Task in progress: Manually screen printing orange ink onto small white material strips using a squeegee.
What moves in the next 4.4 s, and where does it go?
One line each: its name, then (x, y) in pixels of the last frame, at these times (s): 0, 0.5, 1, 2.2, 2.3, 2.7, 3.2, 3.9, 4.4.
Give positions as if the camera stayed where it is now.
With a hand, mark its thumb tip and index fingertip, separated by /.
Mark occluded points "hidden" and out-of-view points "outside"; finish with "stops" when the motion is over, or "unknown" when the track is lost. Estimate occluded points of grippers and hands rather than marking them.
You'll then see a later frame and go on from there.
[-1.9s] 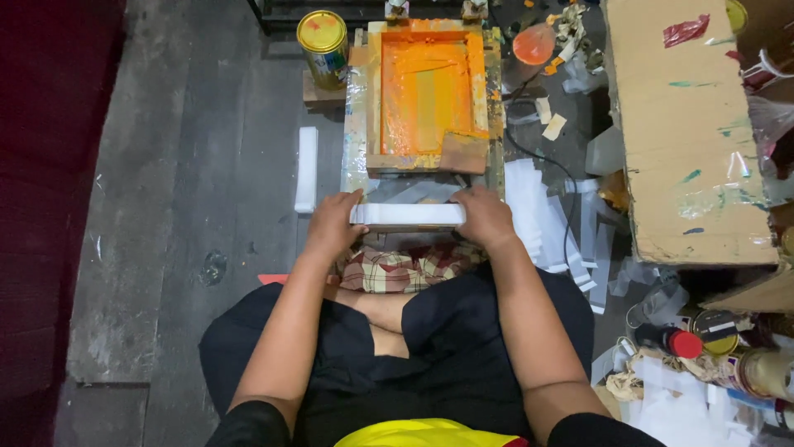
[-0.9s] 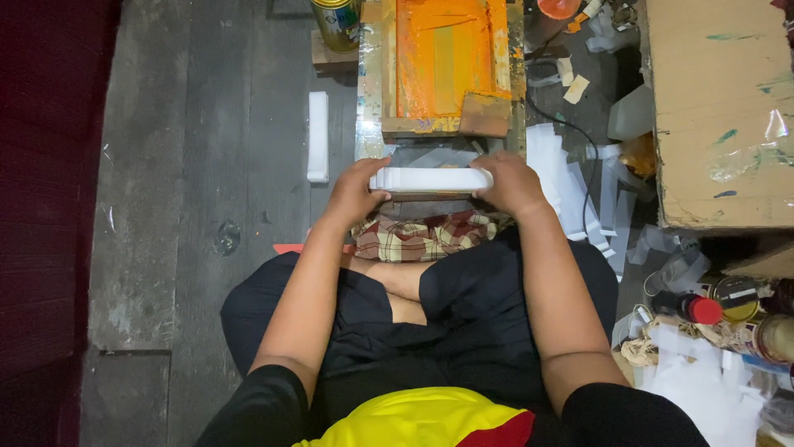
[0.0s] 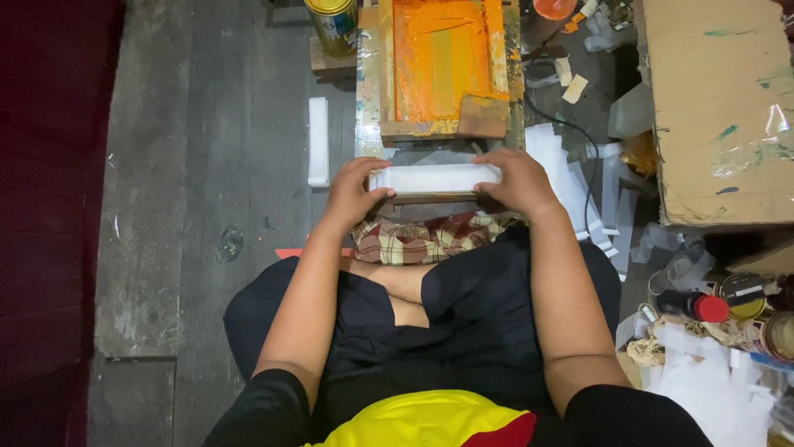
translucent white strip: (434, 174) (436, 160) (437, 165) (443, 185) (430, 179) (399, 164) (388, 167) (366, 199) (385, 181)
stack of white strips: (434, 181) (420, 195) stops
left hand: (391, 192)/(390, 165) (389, 188)/(379, 156) (388, 180)/(378, 155) (385, 188)/(379, 173) (376, 180)/(366, 168) (348, 165)/(340, 158) (363, 163)/(369, 147) (419, 201)/(411, 192) (384, 169)/(374, 182)
right hand: (480, 188)/(473, 162) (479, 171)/(481, 145) (487, 156)/(487, 142) (441, 174)/(429, 169) (450, 168)/(438, 163) (462, 156)/(454, 148) (456, 162)/(452, 151) (427, 201)/(418, 182) (453, 180)/(446, 164)

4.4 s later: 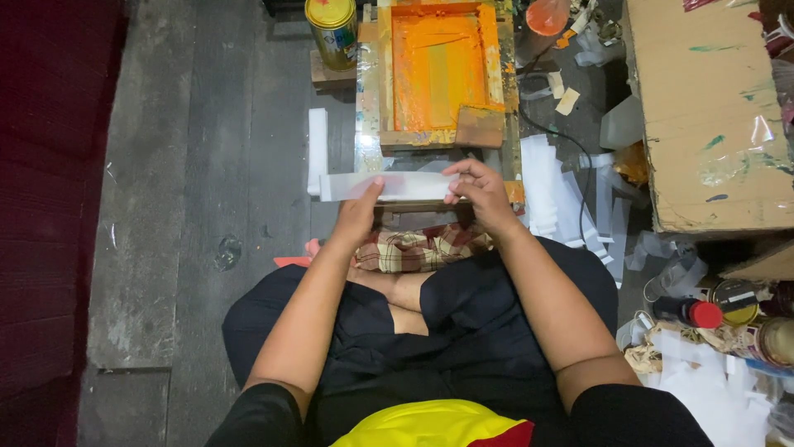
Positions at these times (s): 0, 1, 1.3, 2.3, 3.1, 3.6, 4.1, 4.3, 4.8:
translucent white strip: (387, 186) (417, 164) (416, 163) (434, 162) (471, 191) (448, 188) (392, 181) stops
left hand: (387, 174)/(376, 188) (357, 174)/(359, 167) (356, 176)/(360, 171) (373, 177)/(367, 164) (422, 215)/(422, 199) (391, 183)/(385, 192) (335, 168)/(337, 184) (330, 168)/(334, 184) (334, 156)/(318, 171)
right hand: (452, 186)/(446, 171) (477, 168)/(474, 158) (479, 167)/(475, 161) (470, 167)/(467, 140) (435, 189)/(421, 179) (446, 178)/(434, 169) (446, 178)/(434, 168) (443, 178)/(434, 168) (450, 176)/(441, 165)

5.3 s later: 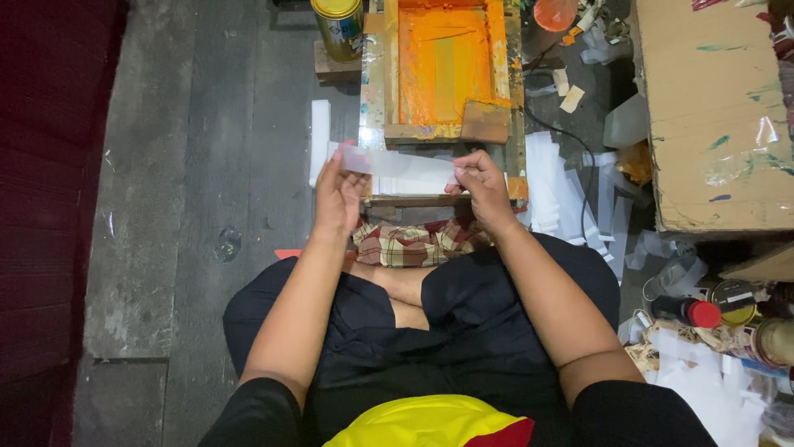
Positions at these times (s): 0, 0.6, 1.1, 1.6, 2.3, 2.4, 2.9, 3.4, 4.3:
translucent white strip: (393, 164) (385, 212) (384, 214) (392, 207) (429, 179) (431, 177) (434, 163) (445, 183) (435, 207)
left hand: (337, 150)/(346, 145) (419, 210)/(430, 177) (421, 210)/(437, 181) (406, 199)/(431, 178) (383, 186)/(407, 170) (379, 182)/(404, 169) (378, 173)/(378, 165) (394, 218)/(398, 205) (396, 253)/(403, 230)
right hand: (460, 170)/(455, 162) (428, 208)/(427, 201) (427, 220)/(423, 210) (441, 207)/(437, 194) (482, 171)/(478, 156) (485, 169)/(480, 154) (485, 155)/(488, 140) (498, 153)/(507, 135) (482, 172)/(491, 152)

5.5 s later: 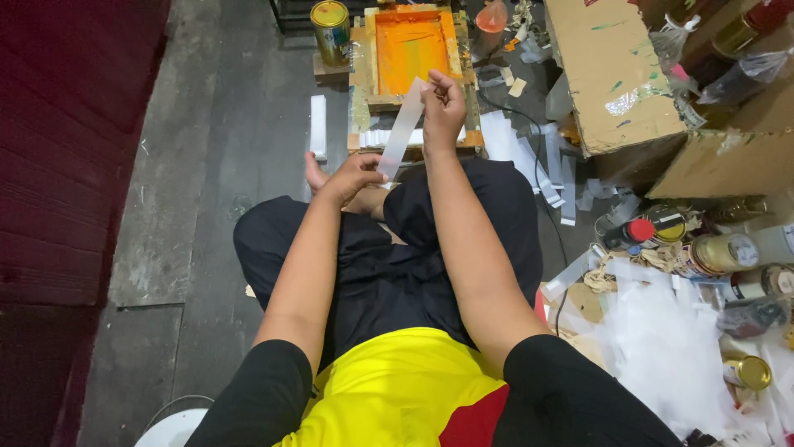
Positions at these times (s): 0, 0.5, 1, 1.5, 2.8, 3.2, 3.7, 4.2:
translucent white strip: (403, 129) (396, 147) (391, 108) (386, 106) (390, 69) (401, 75) stops
wooden squeegee: (444, 76) (444, 76) (444, 76) (444, 76) (431, 39) (429, 38) (429, 49) (431, 60)
wooden screen printing frame with orange ink: (414, 56) (414, 56) (414, 56) (406, 54) (405, 19) (403, 20) (406, 27) (410, 30)
left hand: (383, 180)/(392, 165) (376, 193)/(381, 175) (383, 163)/(380, 139) (380, 157)/(378, 137) (382, 105)/(374, 92) (414, 124)/(404, 111) (414, 121)/(406, 108) (380, 125)/(353, 101)
right hand: (427, 88)/(431, 73) (414, 108)/(417, 95) (407, 88)/(402, 72) (416, 113)/(409, 78) (415, 61)/(424, 32) (413, 59)/(422, 31) (411, 71)/(422, 43) (419, 80)/(422, 51)

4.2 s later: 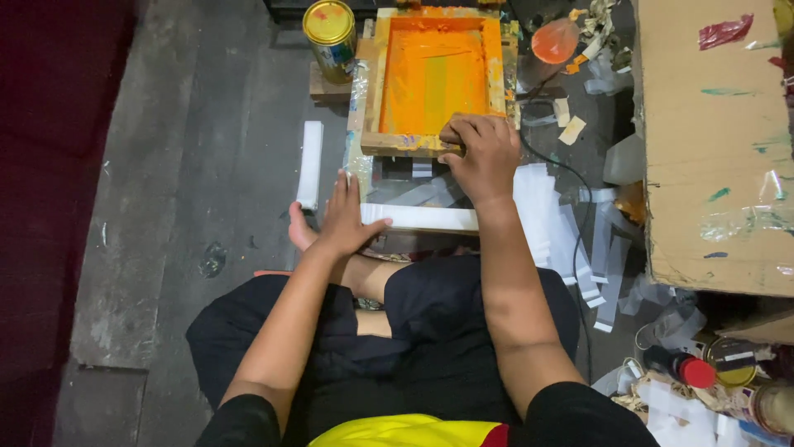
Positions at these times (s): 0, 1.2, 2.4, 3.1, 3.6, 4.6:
wooden squeegee: (464, 130) (452, 142) (431, 113) (436, 142) (432, 114) (423, 127)
wooden screen printing frame with orange ink: (435, 81) (433, 99) stops
left hand: (387, 220)/(353, 177) (365, 248)/(355, 178) (383, 250)/(352, 184) stops
right hand: (444, 158)/(451, 123) (461, 146)/(446, 142) (442, 121)/(428, 117) (442, 148)/(425, 139) (437, 125)/(418, 113) (439, 134)/(425, 136)

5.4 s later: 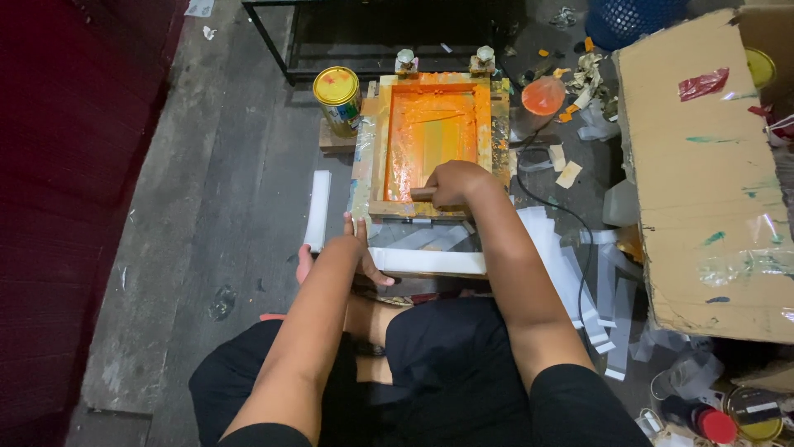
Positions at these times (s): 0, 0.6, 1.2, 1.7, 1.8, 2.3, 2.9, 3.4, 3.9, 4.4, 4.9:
wooden squeegee: (432, 192) (433, 162) (432, 191) (434, 161) (434, 162) (430, 188) (432, 161) (432, 167) stops
right hand: (441, 202)/(431, 193) (436, 174)/(426, 145) (440, 195)/(430, 192) (438, 171)/(428, 147) (439, 173)/(426, 148) (432, 199)/(426, 188) (437, 170)/(432, 156) (434, 182)/(431, 157) (430, 191)/(432, 157) (431, 194)/(431, 157) (437, 192)/(433, 160)

